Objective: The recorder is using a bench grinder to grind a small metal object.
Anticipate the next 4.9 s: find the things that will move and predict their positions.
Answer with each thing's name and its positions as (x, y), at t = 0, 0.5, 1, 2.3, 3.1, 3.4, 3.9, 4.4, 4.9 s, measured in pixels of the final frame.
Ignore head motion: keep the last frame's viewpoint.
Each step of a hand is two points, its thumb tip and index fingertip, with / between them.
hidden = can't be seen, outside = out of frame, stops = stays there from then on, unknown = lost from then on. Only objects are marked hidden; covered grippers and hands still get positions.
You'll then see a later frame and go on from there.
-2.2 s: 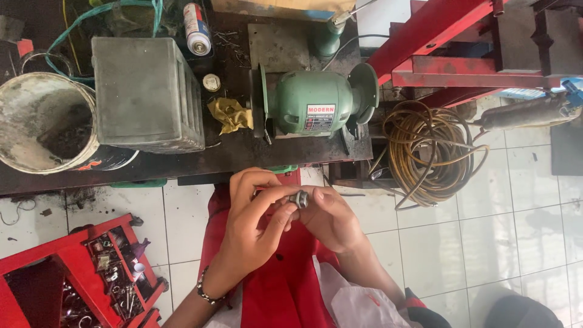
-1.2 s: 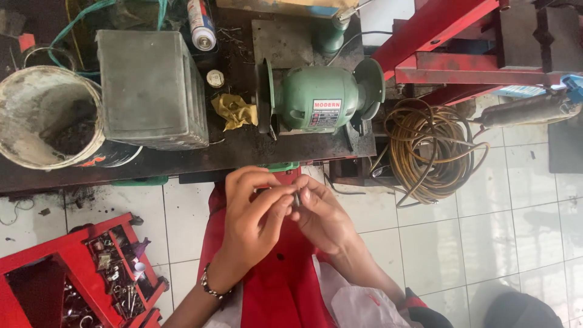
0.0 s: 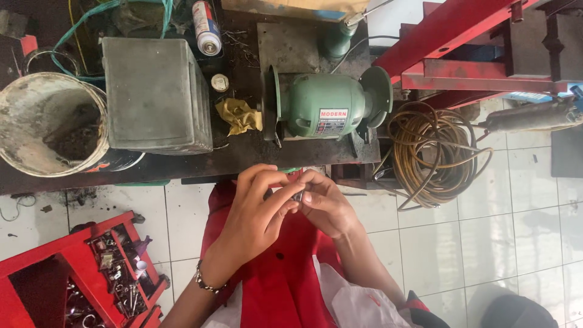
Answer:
small metal bolt: (297, 196) (299, 193) (287, 180) (280, 144) stops
left hand: (289, 203)/(301, 182) (293, 199)/(304, 177) (283, 187)/(286, 167) (267, 196)/(262, 176) (262, 197)/(256, 179) (257, 190)/(254, 173) (253, 181)/(249, 164) stops
right hand: (307, 195)/(301, 183) (307, 196)/(302, 187) (299, 181)/(294, 180) (282, 147)/(285, 141) stops

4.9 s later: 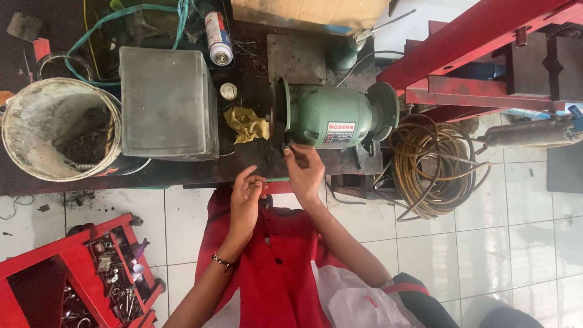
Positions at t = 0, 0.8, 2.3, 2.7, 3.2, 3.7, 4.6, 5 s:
small metal bolt: (288, 147) (290, 148) (286, 149) (282, 169) (284, 201) (290, 211) (295, 217) (297, 218)
left hand: (259, 183)/(255, 168) (258, 183)/(255, 169) (259, 184)/(258, 170) (266, 183)/(267, 169) (277, 204)/(281, 183) (276, 215)/(288, 193) (279, 228)/(282, 218) (285, 227)/(285, 221)
right hand: (288, 151)/(291, 147) (290, 151)/(294, 147) (284, 152)/(290, 150) (284, 177)/(295, 165) (290, 213)/(313, 180) (297, 221)/(306, 168) (307, 221)/(296, 179) (310, 213)/(297, 207)

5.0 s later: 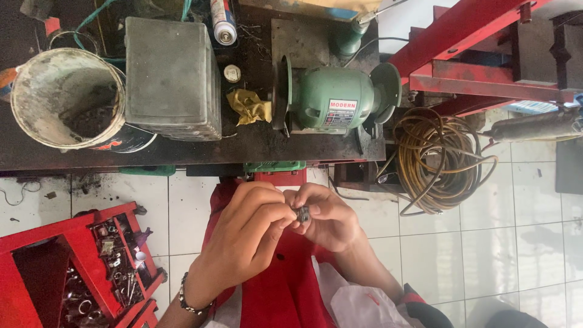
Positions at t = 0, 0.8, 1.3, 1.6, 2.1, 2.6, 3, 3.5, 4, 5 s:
small metal bolt: (302, 214) (297, 207) (295, 193) (296, 188) (291, 182) (288, 157) (294, 153) (282, 158) (260, 170) (292, 149)
left hand: (289, 222)/(290, 216) (292, 216)/(286, 200) (292, 199)/(284, 188) (288, 192)/(286, 187) (286, 184)/(287, 182) (288, 178)/(280, 156) (291, 176)/(288, 154) (276, 179)/(277, 162) (250, 174)/(251, 166) (251, 180)/(251, 172)
right hand: (314, 210)/(301, 203) (315, 208)/(296, 194) (302, 203)/(301, 183) (297, 199)/(299, 178) (296, 192)/(295, 174) (291, 165)/(293, 154) (296, 160)/(296, 148) (284, 165)/(289, 152) (264, 185)/(268, 160) (288, 151)/(302, 153)

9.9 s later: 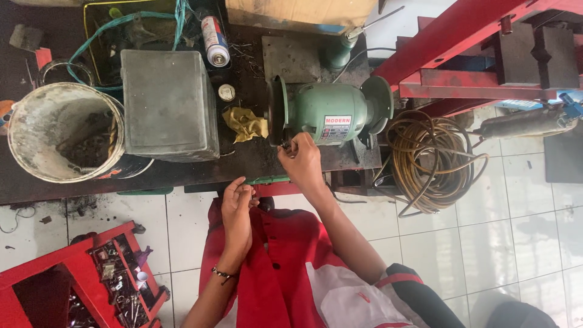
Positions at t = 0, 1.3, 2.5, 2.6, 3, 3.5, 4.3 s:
small metal bolt: (286, 146) (277, 159) outside outside (12, 255) (120, 170) outside
left hand: (247, 189)/(245, 179) (254, 170)/(254, 166) outside outside (12, 263)/(20, 250) (120, 173)/(123, 168) unknown
right hand: (279, 147)/(295, 150) (294, 157)/(287, 147) (243, 155)/(244, 134) (245, 153)/(245, 135) (247, 152)/(246, 133) (237, 151)/(234, 132) (232, 155)/(235, 136)

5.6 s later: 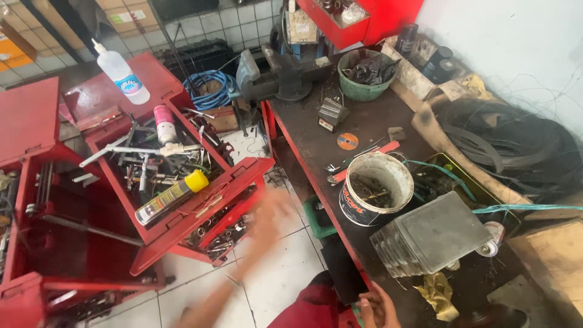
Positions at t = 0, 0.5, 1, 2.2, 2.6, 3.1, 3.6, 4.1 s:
small metal bolt: hidden (368, 296) hidden outside outside outside outside outside
left hand: (283, 216)/(286, 207) (373, 309)/(376, 293) (372, 320)/(379, 305) outside outside outside outside outside
right hand: (367, 294)/(377, 284) (380, 298)/(375, 292) (385, 313)/(383, 305) outside outside outside outside outside

